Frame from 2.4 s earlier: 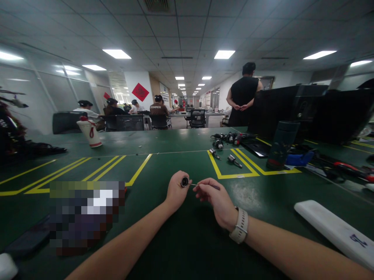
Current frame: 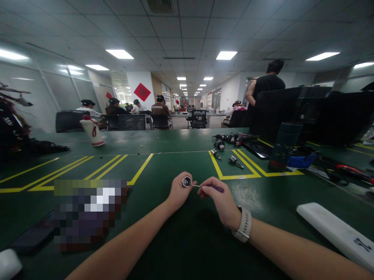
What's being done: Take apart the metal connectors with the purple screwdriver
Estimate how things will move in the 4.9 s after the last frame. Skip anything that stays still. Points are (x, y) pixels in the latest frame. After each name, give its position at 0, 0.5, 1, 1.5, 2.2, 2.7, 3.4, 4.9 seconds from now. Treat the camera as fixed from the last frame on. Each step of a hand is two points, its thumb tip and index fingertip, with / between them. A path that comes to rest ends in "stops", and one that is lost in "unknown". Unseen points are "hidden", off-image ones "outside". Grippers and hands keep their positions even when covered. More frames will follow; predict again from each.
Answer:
cylindrical metal connector: (186, 181) (189, 184) (189, 184) (188, 184) (189, 184) (188, 184) (191, 187) (192, 185)
left hand: (197, 184)/(192, 184) (200, 187)/(195, 186) (200, 188)/(195, 187) (199, 186)/(195, 186) (199, 187)/(195, 187) (197, 187)/(194, 186) (199, 190)/(198, 190) (201, 189)/(198, 186)

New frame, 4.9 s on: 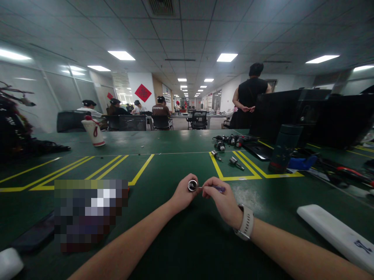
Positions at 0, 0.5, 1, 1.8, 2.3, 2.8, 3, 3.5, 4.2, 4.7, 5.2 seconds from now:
left hand: (202, 190)/(198, 187) (205, 195)/(201, 189) (202, 192)/(201, 191) (199, 191)/(199, 189) (198, 190)/(199, 188) (200, 190)/(198, 187) (199, 190)/(198, 187) (199, 191)/(197, 187) (196, 186)/(196, 186) (192, 183)/(196, 187) (192, 182)/(197, 186)
right hand: (205, 188)/(204, 191) (209, 189)/(209, 194) (205, 191)/(205, 196) (207, 189)/(206, 193) (205, 190)/(205, 193) (208, 185)/(206, 188) (205, 188)/(204, 191) (208, 185)/(207, 189) (208, 184)/(207, 186) (209, 183)/(207, 186) (216, 180)/(217, 181)

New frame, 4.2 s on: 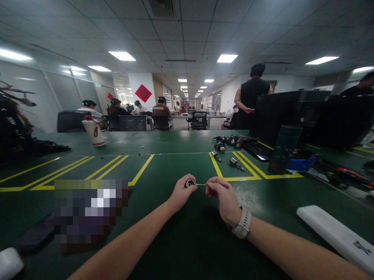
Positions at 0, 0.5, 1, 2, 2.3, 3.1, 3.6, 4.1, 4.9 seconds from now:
purple screwdriver: (215, 185) (215, 185) (216, 185) (220, 175) (222, 172) (253, 161) (253, 156) (240, 163) (211, 177)
cylindrical metal connector: (190, 184) (191, 185) (191, 185) (201, 172) (219, 170) (257, 161) (251, 164) (244, 168) (244, 168)
cylindrical metal connector: (236, 163) (236, 163) (236, 163) (236, 163) (236, 163) (236, 163) (236, 163) (224, 168) (198, 180)
left hand: (196, 186)/(196, 186) (192, 183)/(196, 187) (192, 183)/(197, 187) (203, 175)/(202, 173) (214, 182)/(217, 167) (209, 176)/(203, 165) (209, 177)/(206, 167) (209, 178)/(207, 168) (205, 185)/(205, 175)
right hand: (209, 184)/(207, 187) (209, 184)/(208, 186) (216, 181)/(217, 182) (219, 172)/(220, 169) (212, 171)/(214, 169) (251, 158)/(253, 156) (249, 157)/(249, 153) (224, 161)/(225, 157) (203, 179)/(204, 175)

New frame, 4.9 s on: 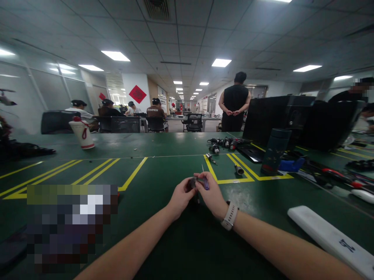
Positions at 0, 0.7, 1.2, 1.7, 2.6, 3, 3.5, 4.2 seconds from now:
purple screwdriver: (205, 180) (205, 182) (201, 193) (200, 191) stops
cylindrical metal connector: (192, 184) (177, 183) (182, 188) (180, 187) stops
left hand: (199, 188)/(199, 178) (187, 186)/(182, 184) (186, 193)/(187, 192) stops
right hand: (196, 183)/(198, 178) (204, 176)/(200, 181) (192, 191)/(193, 197) (195, 186)/(195, 192) stops

